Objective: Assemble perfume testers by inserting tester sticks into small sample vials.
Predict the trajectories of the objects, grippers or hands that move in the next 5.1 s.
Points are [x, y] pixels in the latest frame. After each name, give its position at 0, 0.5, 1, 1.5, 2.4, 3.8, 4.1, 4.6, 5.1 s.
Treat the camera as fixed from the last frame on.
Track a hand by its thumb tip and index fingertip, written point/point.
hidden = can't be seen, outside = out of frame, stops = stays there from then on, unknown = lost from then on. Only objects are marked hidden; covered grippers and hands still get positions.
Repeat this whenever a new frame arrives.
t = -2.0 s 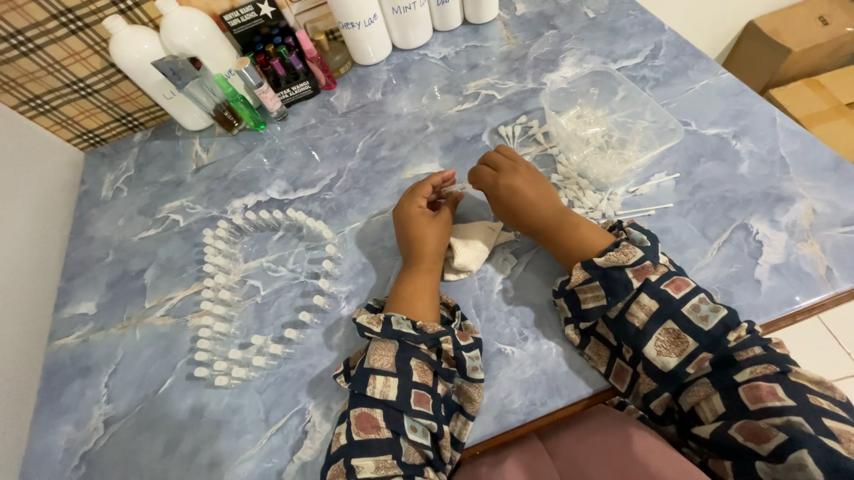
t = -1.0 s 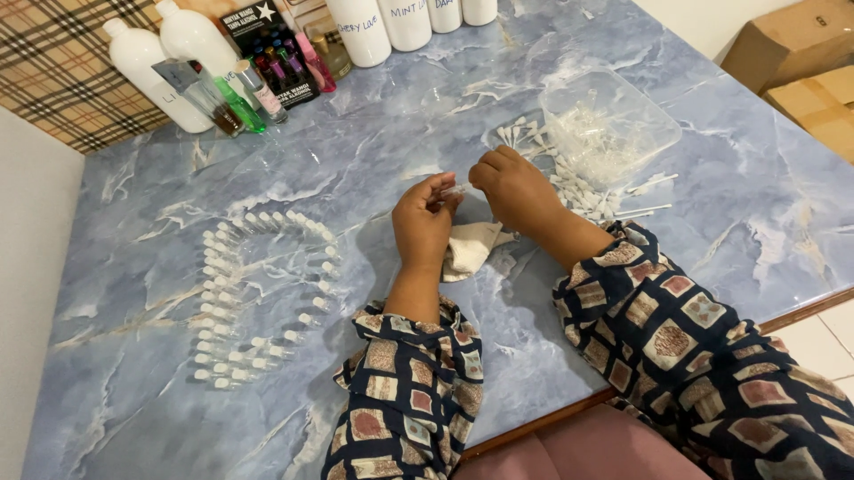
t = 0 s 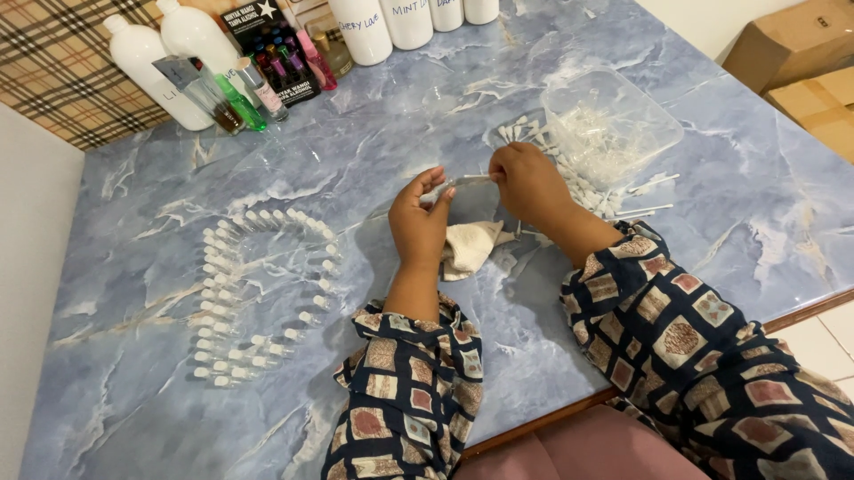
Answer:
small clear sample vial: [435, 192] [440, 193] [449, 199] [443, 190] hidden [449, 138] [411, 194] [413, 207] hidden
white cotton swab: [480, 176] hidden hidden hidden hidden [492, 196] [492, 196] [490, 194] [451, 186]
translucent tester stick cap: hidden hidden hidden hidden hidden [457, 127] [427, 177] [424, 193] [431, 196]
left hand: [452, 191]/[440, 171] [457, 190]/[449, 176] [462, 207]/[452, 192] [462, 212]/[442, 175] [496, 153]/[491, 120] [460, 135]/[451, 120] [429, 188]/[415, 167] [426, 203]/[423, 181] [433, 204]/[433, 183]
right hand: [495, 177]/[498, 175] [468, 200]/[457, 186] [472, 209]/[465, 196] [480, 192]/[471, 180] [510, 151]/[500, 119] [461, 152]/[458, 106] [458, 170]/[444, 148] [508, 190]/[500, 193] [462, 181]/[468, 185]

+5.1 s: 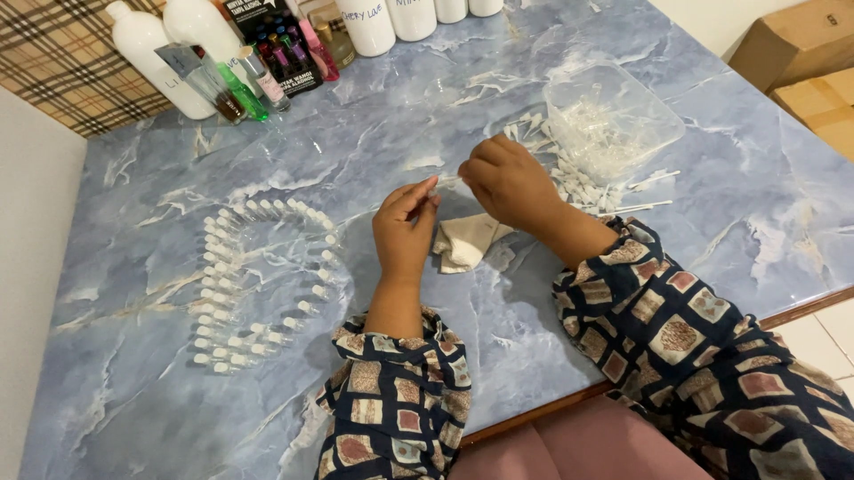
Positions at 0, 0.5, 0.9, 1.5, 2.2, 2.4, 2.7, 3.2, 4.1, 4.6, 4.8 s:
white cotton swab: [454, 179] [452, 188] [453, 189] [454, 188] [453, 189] [454, 186] [456, 186] [456, 185] [474, 176] hidden hidden
translucent tester stick cap: [434, 189] [441, 190] [442, 192] [442, 191] [443, 193] [443, 191] [444, 191] [444, 192] [436, 192] [411, 191] [418, 190]
left hand: [435, 197]/[435, 176] [445, 202]/[438, 174] [443, 201]/[440, 175] [444, 201]/[442, 179] [443, 200]/[442, 179] [444, 200]/[443, 180] [444, 199]/[445, 180] [444, 200]/[447, 184] [441, 197]/[439, 182] [420, 191]/[410, 175] [426, 192]/[417, 181]
right hand: [465, 174]/[470, 179] [463, 175]/[469, 187] [460, 177]/[468, 188] [460, 176]/[469, 187] [460, 179]/[470, 190] [461, 178]/[470, 186] [462, 178]/[470, 186] [466, 175]/[472, 184] [491, 173]/[493, 174] [466, 239]/[460, 232] [465, 221]/[469, 218]

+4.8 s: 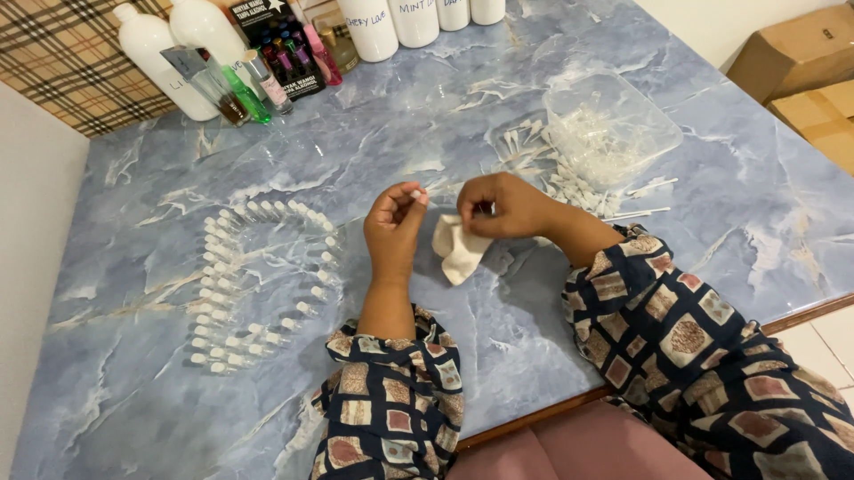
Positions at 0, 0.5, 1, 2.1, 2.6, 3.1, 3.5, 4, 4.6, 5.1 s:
small clear sample vial: hidden hidden hidden [435, 201] [447, 186] [451, 185] [454, 184] [459, 183] [448, 177] [440, 174]
small cream cloth: [459, 247] [454, 230] [465, 238] [473, 257] stops
translucent tester stick cap: [416, 195] [442, 207] [449, 208] [445, 193] [453, 178] [455, 175] [457, 172] [460, 169] [449, 164] [441, 160]
left hand: [425, 197]/[416, 186] [450, 212]/[439, 198] [451, 211]/[439, 201] [450, 199]/[439, 171] [458, 207]/[445, 171] [462, 205]/[458, 190] [460, 199]/[458, 188] [445, 193]/[454, 184] [449, 193]/[434, 178] [436, 186]/[431, 168]
right hand: [463, 226]/[467, 223] [459, 218]/[458, 206] [466, 224]/[464, 212] [453, 195]/[449, 183] [465, 179]/[459, 169] [461, 192]/[458, 185] [468, 208]/[449, 175] [456, 195]/[454, 159] [455, 193]/[447, 150] [452, 196]/[446, 150]

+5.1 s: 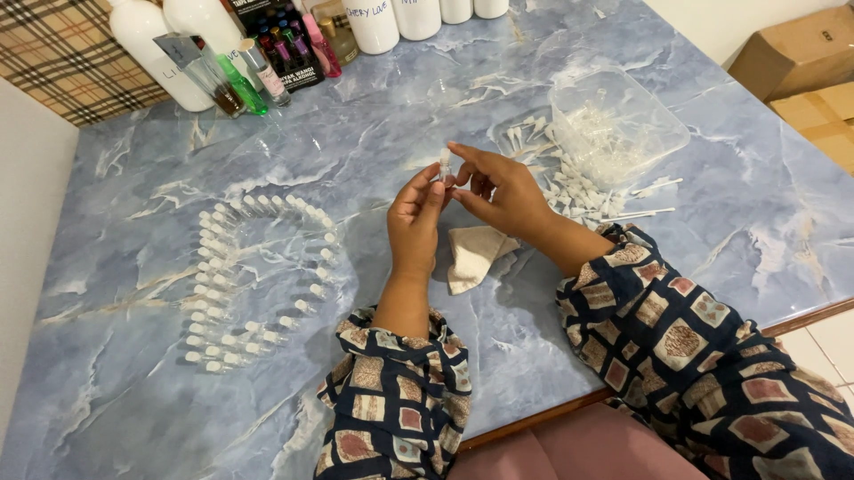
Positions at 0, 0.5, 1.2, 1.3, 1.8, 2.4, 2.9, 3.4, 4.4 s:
small clear sample vial: [444, 171] [457, 178] [453, 179] [454, 179] [323, 221] [199, 313] [211, 313] [214, 316] [220, 311]
translucent tester stick cap: [446, 156] [460, 164] [453, 170] [455, 173] [321, 213] hidden hidden hidden [217, 307]
left hand: [441, 183]/[435, 164] [439, 185]/[448, 171] [457, 191]/[441, 168] [456, 190]/[447, 171] [339, 235]/[296, 193] [195, 325]/[188, 296] [209, 327]/[201, 318] [208, 332]/[208, 324] [217, 332]/[219, 323]
right hand: [456, 193]/[451, 146] [454, 195]/[455, 149] [454, 192]/[446, 156] [453, 191]/[445, 159] [338, 218]/[327, 204] [203, 317]/[196, 310] [223, 322]/[203, 305] [229, 319]/[209, 311] [235, 318]/[217, 308]

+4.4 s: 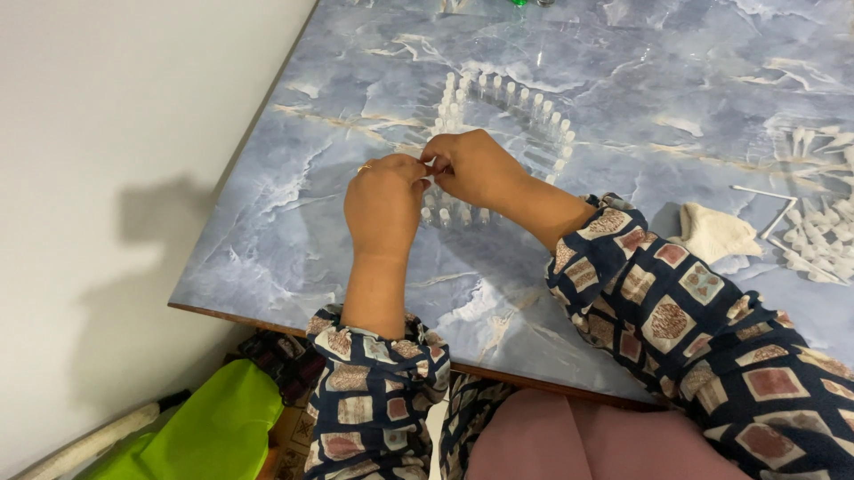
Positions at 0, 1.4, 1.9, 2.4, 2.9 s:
left hand: [420, 183]/[425, 176] [735, 206]/[747, 179] [738, 208]/[749, 182] outside outside
right hand: [439, 179]/[427, 163] [671, 166]/[672, 154] [678, 166]/[680, 157] [786, 121]/[788, 116] outside

